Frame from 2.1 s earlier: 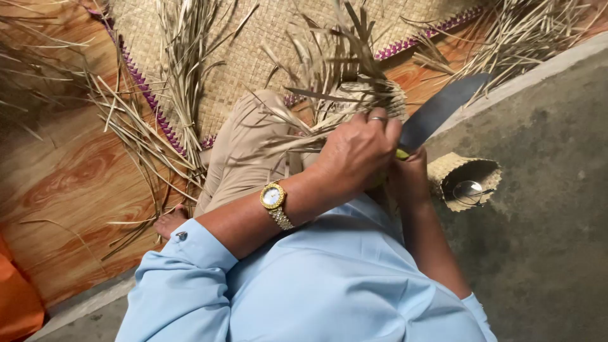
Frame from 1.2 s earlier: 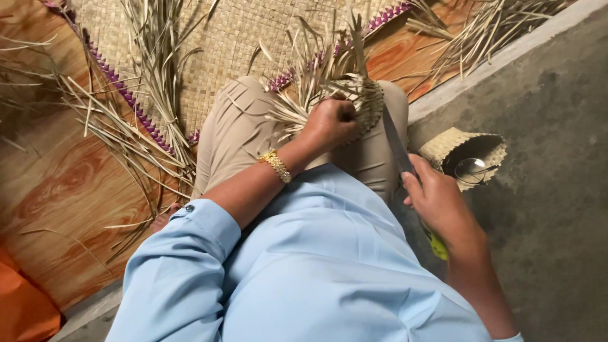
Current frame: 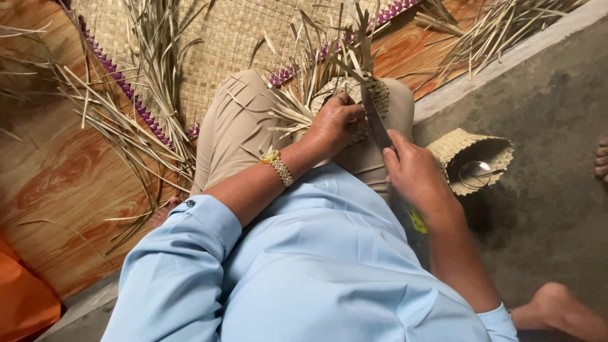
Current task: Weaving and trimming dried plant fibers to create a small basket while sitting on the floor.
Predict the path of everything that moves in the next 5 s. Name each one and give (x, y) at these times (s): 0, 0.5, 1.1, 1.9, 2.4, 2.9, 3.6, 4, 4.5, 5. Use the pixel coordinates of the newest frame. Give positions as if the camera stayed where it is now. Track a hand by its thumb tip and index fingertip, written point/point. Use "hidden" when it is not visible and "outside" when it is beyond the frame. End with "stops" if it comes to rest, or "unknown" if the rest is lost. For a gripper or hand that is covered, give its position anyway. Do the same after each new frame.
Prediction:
knife with yellow-green handle: (386, 147) (380, 143) (380, 130) (395, 122) (395, 124) (394, 125) (392, 125) (398, 126) (406, 180) (408, 205)
unfinished woven basket with loose fiber ends: (353, 105) (352, 105) (346, 107) (350, 111) (350, 111) (351, 113) (349, 114) (348, 114) (361, 165) (371, 184)
left hand: (362, 123)/(363, 124) (364, 126)/(364, 126) (348, 126)/(351, 117) (353, 121)/(352, 121) (357, 116)/(357, 119) (353, 118)/(349, 119) (349, 125)/(347, 122) (367, 136)/(368, 132) (383, 178)/(383, 178) (389, 202)/(388, 202)
right hand: (386, 153)/(385, 135) (382, 147)/(384, 128) (370, 141)/(381, 124) (375, 128)/(391, 123) (377, 127)/(392, 123) (373, 131)/(389, 124) (370, 129)/(385, 123) (377, 129)/(393, 119) (388, 181)/(400, 170) (394, 207)/(405, 199)

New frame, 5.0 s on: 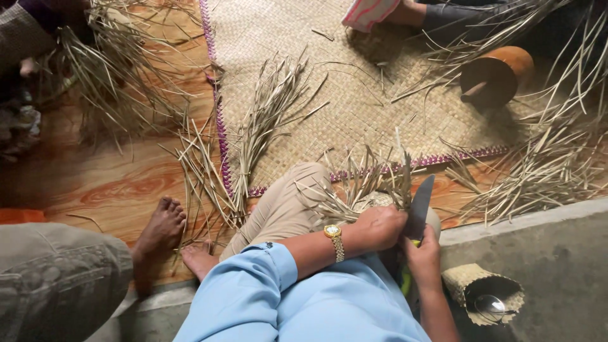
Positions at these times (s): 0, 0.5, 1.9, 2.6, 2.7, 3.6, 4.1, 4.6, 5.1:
knife with yellow-green handle: (413, 233) (419, 232) (415, 179) (410, 163) (411, 163) (418, 165) (419, 205) (397, 187) (393, 181)
unfinished woven basket with loose fiber ends: (378, 211) (378, 208) (360, 147) (370, 145) (371, 145) (368, 142) (360, 141) stops
left hand: (396, 229)/(395, 229) (402, 233)/(399, 226) (364, 150)/(358, 140) (363, 159)/(366, 157) (362, 157)/(365, 156) (402, 169)/(397, 164) (377, 158)/(378, 155) (374, 162)/(376, 158) (373, 162)/(377, 157)
right hand: (400, 234)/(410, 228) (402, 234)/(412, 226) (395, 182)/(406, 169) (385, 163)/(406, 159) (384, 164)/(406, 161) (399, 159)/(412, 154) (414, 203)/(413, 205) (397, 194)/(396, 177) (392, 187)/(391, 169)

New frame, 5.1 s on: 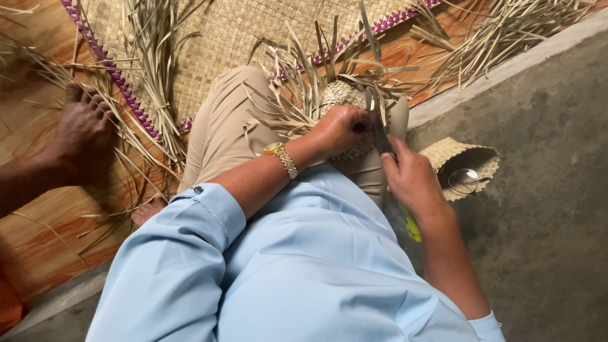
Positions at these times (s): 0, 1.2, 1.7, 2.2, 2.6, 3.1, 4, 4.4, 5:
left hand: (365, 135)/(369, 129) (353, 132)/(350, 135) (359, 132)/(359, 130) (347, 125)/(351, 128) (358, 118)/(362, 114) (362, 117)/(363, 116) (364, 123)/(364, 120) (368, 123)/(367, 114) (367, 124)/(367, 115)
right hand: (384, 157)/(383, 140) (382, 153)/(388, 135) (381, 152)/(388, 133) (378, 153)/(386, 134) (377, 152)/(382, 135) (379, 150)/(385, 131) (387, 143)/(387, 127) (387, 149)/(389, 127) (387, 160)/(386, 134)

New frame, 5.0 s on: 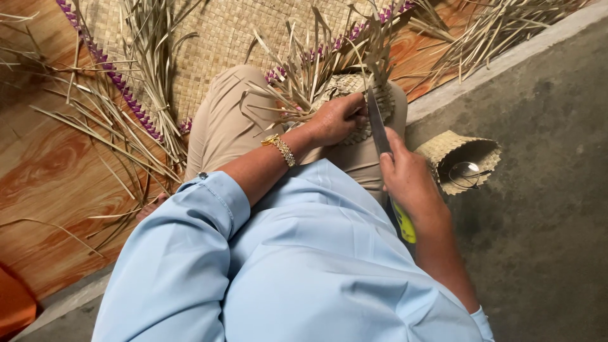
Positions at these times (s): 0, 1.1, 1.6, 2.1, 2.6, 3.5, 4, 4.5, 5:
knife with yellow-green handle: (384, 154) (375, 144) (375, 145) (380, 145) (377, 145) (372, 150) (367, 147) stops
left hand: (365, 120)/(364, 111) (365, 121)/(368, 114) (358, 114)/(357, 113) (356, 104)/(355, 121) (357, 117)/(359, 109) (358, 125)/(354, 115) (353, 128)/(350, 116) (356, 115)/(359, 106) (340, 122)/(338, 116)
right hand: (384, 156)/(382, 130) (376, 148)/(376, 118) (375, 150)/(380, 120) (379, 149)/(387, 121) (377, 150)/(384, 124) (374, 151)/(374, 128) (369, 149)/(370, 122) (364, 142)/(366, 116) (365, 144)/(366, 118)

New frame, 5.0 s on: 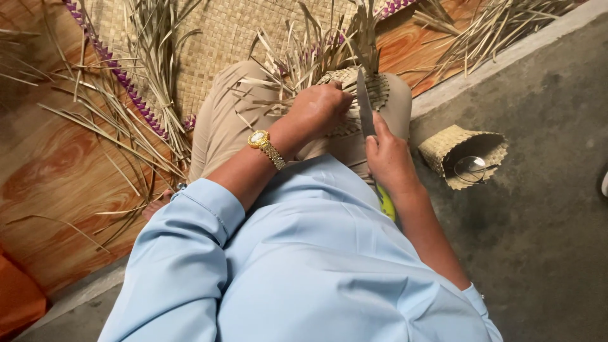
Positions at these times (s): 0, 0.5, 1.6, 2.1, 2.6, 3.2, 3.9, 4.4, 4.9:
knife with yellow-green handle: (370, 137) (372, 139) (372, 139) (374, 138) (380, 139) (374, 140) (396, 142) (444, 168) (446, 168)
unfinished woven basket with loose fiber ends: (351, 99) (351, 98) (351, 98) (350, 96) (353, 96) (354, 96) (386, 102) (430, 124) (430, 124)
small bunch of fiber trimmings: hidden hidden hidden hidden hidden hidden hidden (464, 65) (484, 52)
left hand: (342, 116)/(341, 111) (350, 111)/(344, 108) (338, 90)/(354, 83) (352, 114)/(352, 107) (356, 116)/(357, 104) (358, 117)/(358, 104) (398, 99)/(397, 100) (462, 74)/(460, 89) (477, 58)/(474, 57)
right hand: (368, 139)/(369, 112) (369, 139)/(368, 113) (373, 140)/(371, 115) (370, 140)/(372, 115) (376, 139)/(376, 114) (375, 142)/(373, 117) (391, 146)/(395, 119) (446, 167)/(454, 143) (446, 166)/(457, 143)

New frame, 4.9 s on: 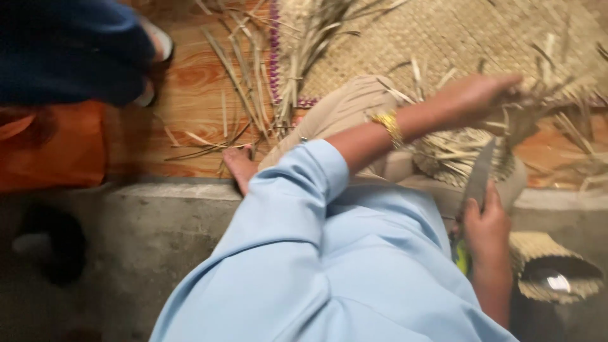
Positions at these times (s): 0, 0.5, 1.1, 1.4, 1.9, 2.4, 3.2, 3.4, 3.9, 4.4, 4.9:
knife with yellow-green handle: (472, 201) (415, 173) (418, 161) (438, 154) (443, 143) (447, 147) (446, 147) (444, 147) (442, 147) (439, 147) (447, 151)
unfinished woven basket with loose fiber ends: (458, 155) (458, 155) (383, 116) (380, 118) (398, 117) (403, 120) (404, 120) (403, 119) (402, 119) (398, 121) (394, 126)
small bunch of fiber trimmings: (527, 93) (377, 42) (256, 53) stops
left hand: (519, 97)/(515, 95) (355, 52)/(382, 33) (368, 129)/(370, 124) (370, 140)/(368, 131) (395, 136)/(389, 129) (384, 133)/(388, 131) (393, 137)/(398, 141) (395, 135)/(402, 138) (386, 139)/(392, 141) (410, 146)/(410, 146) (414, 145)/(409, 142)
right hand: (473, 200)/(485, 177) (415, 170)/(419, 145) (411, 163)/(421, 145) (419, 149)/(424, 139) (410, 142)/(430, 134) (416, 144)/(438, 140) (414, 144)/(435, 136) (414, 143)/(434, 136) (412, 144)/(432, 137) (413, 140)/(430, 137) (423, 152)/(434, 141)

